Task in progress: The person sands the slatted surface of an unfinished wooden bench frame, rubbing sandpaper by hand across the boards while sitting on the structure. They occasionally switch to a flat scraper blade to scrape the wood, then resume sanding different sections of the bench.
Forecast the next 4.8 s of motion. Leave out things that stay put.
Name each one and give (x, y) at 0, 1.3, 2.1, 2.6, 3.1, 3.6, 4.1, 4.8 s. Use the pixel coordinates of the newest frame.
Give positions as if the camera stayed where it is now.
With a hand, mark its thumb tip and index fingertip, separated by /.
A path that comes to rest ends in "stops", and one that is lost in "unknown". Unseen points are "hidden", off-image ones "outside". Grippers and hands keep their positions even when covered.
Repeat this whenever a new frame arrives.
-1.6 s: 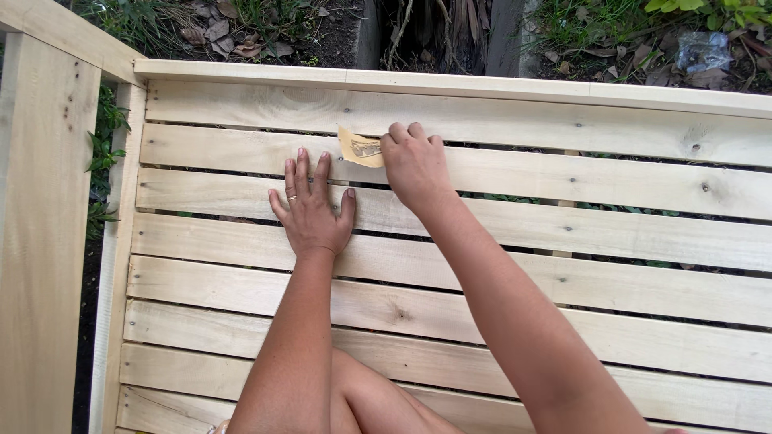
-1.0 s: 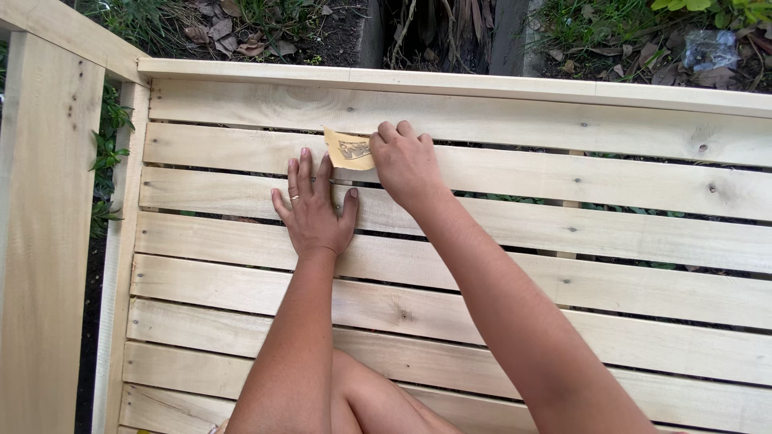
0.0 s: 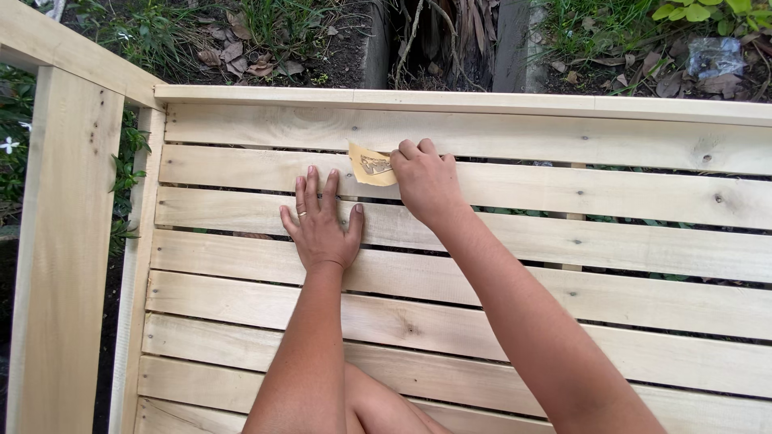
tan sandpaper sheet: (381, 166) (366, 168) (416, 168) (362, 171) (383, 175) (356, 179) (357, 179) (365, 172)
right hand: (406, 173)/(397, 160) (389, 176)/(382, 159) (441, 173)/(430, 156) (385, 174)/(381, 158) (410, 176)/(403, 158) (379, 181)/(374, 153) (377, 181)/(380, 161) (388, 176)/(390, 165)

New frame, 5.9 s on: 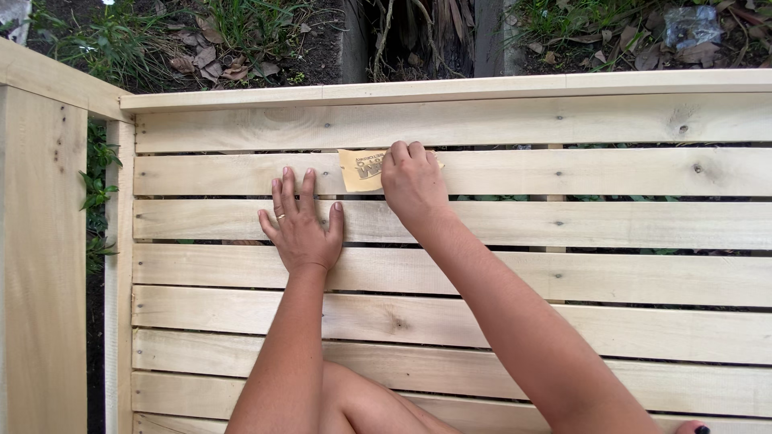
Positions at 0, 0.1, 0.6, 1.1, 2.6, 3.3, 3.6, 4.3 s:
tan sandpaper sheet: (375, 169) (345, 170) (326, 171) (329, 172) (452, 169) (425, 163) (428, 167) (442, 166)
right hand: (397, 170)/(396, 155) (365, 171)/(366, 158) (349, 179)/(350, 160) (350, 172)/(353, 160) (481, 186)/(465, 162) (452, 164)/(434, 152) (456, 164)/(441, 151) (469, 162)/(453, 148)

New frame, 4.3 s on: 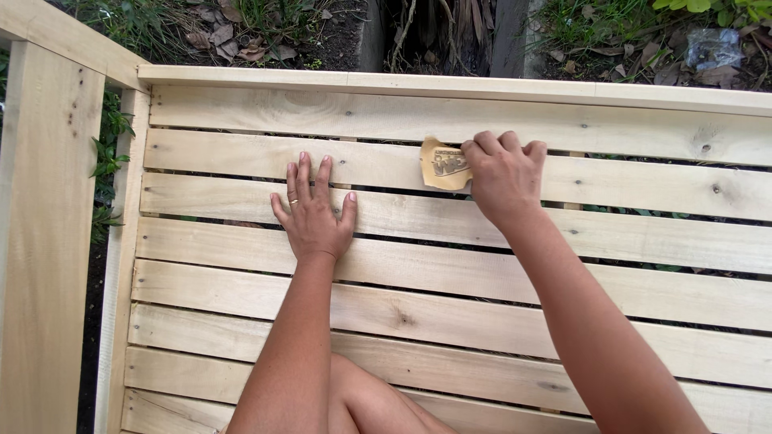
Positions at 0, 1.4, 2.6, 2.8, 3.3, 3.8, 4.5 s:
tan sandpaper sheet: (455, 165) (437, 166) (448, 159) (472, 164) (578, 150) (325, 138) (544, 137)
right hand: (482, 164)/(467, 148) (463, 166)/(453, 149) (476, 164)/(463, 149) (500, 168)/(491, 150) (601, 171)/(593, 142) (327, 162)/(330, 116) (528, 161)/(527, 127)

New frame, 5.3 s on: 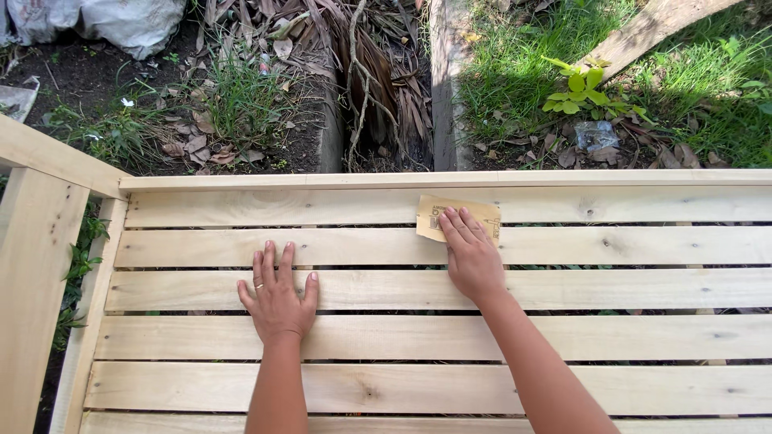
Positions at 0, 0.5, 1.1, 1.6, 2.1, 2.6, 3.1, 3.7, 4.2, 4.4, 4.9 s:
tan sandpaper sheet: (458, 221) (455, 220) (364, 220) (428, 210) (478, 221) (415, 206) (552, 226) (243, 230) (352, 224) (251, 231) (297, 220)
left hand: (313, 275)/(290, 245) (311, 275)/(289, 245) (307, 280)/(284, 249) (306, 278)/(283, 247) (314, 277)/(290, 247) (315, 275)/(281, 244) (288, 277)/(254, 253) (213, 366)/(158, 360) (256, 360)/(202, 356) (261, 362)/(210, 358) (278, 358)/(228, 353)
right hand: (452, 243)/(444, 216) (447, 241)/(441, 215) (352, 238)/(339, 210) (411, 230)/(402, 208) (449, 231)/(454, 205) (394, 224)/(387, 200) (523, 230)/(527, 202) (228, 254)/(209, 235) (335, 259)/(314, 222) (232, 263)/(213, 227) (295, 246)/(268, 224)

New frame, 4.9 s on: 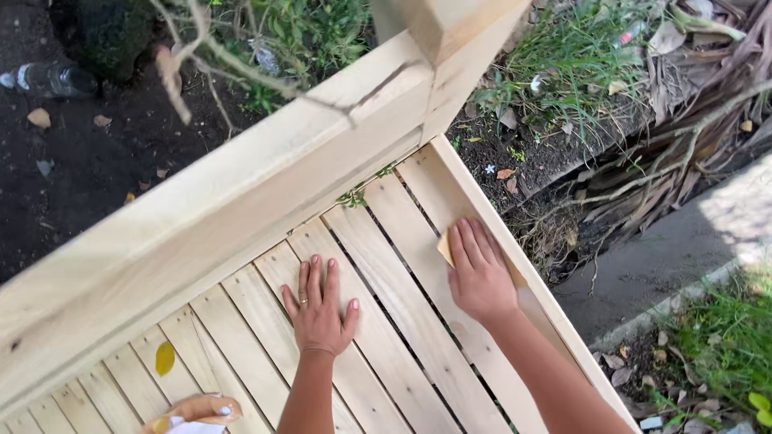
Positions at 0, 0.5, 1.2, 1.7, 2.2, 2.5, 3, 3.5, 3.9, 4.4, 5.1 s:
tan sandpaper sheet: (478, 254) (551, 320) (485, 222) (476, 193) (571, 337) (491, 198) (550, 290) (512, 184) (528, 220) (517, 205) (507, 211)
left hand: (353, 300)/(330, 260) (358, 277)/(320, 258) (406, 302)/(366, 283) (416, 303)/(374, 285) (415, 293)/(373, 275) (419, 298)/(376, 279) (412, 295)/(370, 275) (413, 299)/(372, 281) stops
right hand: (451, 265)/(457, 228) (524, 342)/(524, 308) (458, 243)/(452, 208) (445, 208)/(446, 170) (538, 349)/(538, 312) (454, 208)/(459, 169) (539, 310)/(532, 273) (492, 210)/(516, 162) (496, 247)/(535, 199) (478, 239)/(527, 186) (481, 209)/(521, 170)

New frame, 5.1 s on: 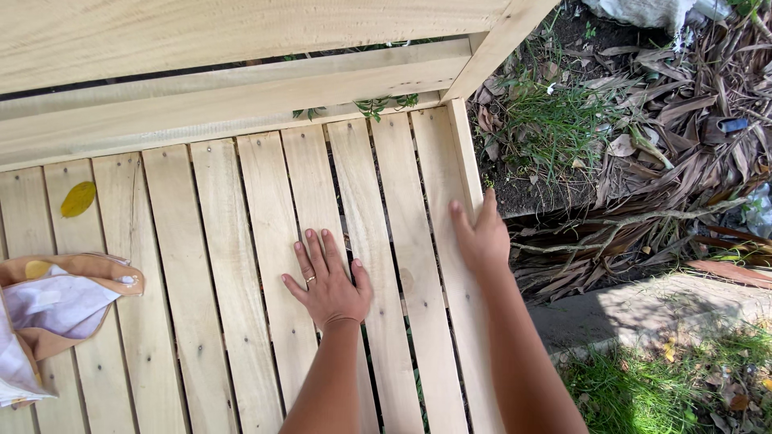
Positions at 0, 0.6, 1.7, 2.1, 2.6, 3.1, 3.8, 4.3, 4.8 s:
tan sandpaper sheet: (469, 218) (460, 219) (378, 239) (382, 213) (366, 245) (325, 300) (286, 249) (270, 205) (276, 298)
left hand: (353, 265)/(322, 232) (355, 263)/(323, 231) (375, 261)/(341, 230) (380, 228)/(389, 202) (380, 269)/(364, 233) (344, 311)/(313, 284) (308, 258)/(280, 230) (290, 215)/(265, 185) (295, 310)/(269, 279)
right hand: (452, 202)/(493, 187) (452, 213)/(444, 184) (443, 266)/(447, 232) (446, 238)/(451, 205) (439, 226)/(445, 194) (397, 198)/(406, 159) (402, 206)/(412, 168) (386, 208)/(416, 175) (381, 201)/(407, 165)

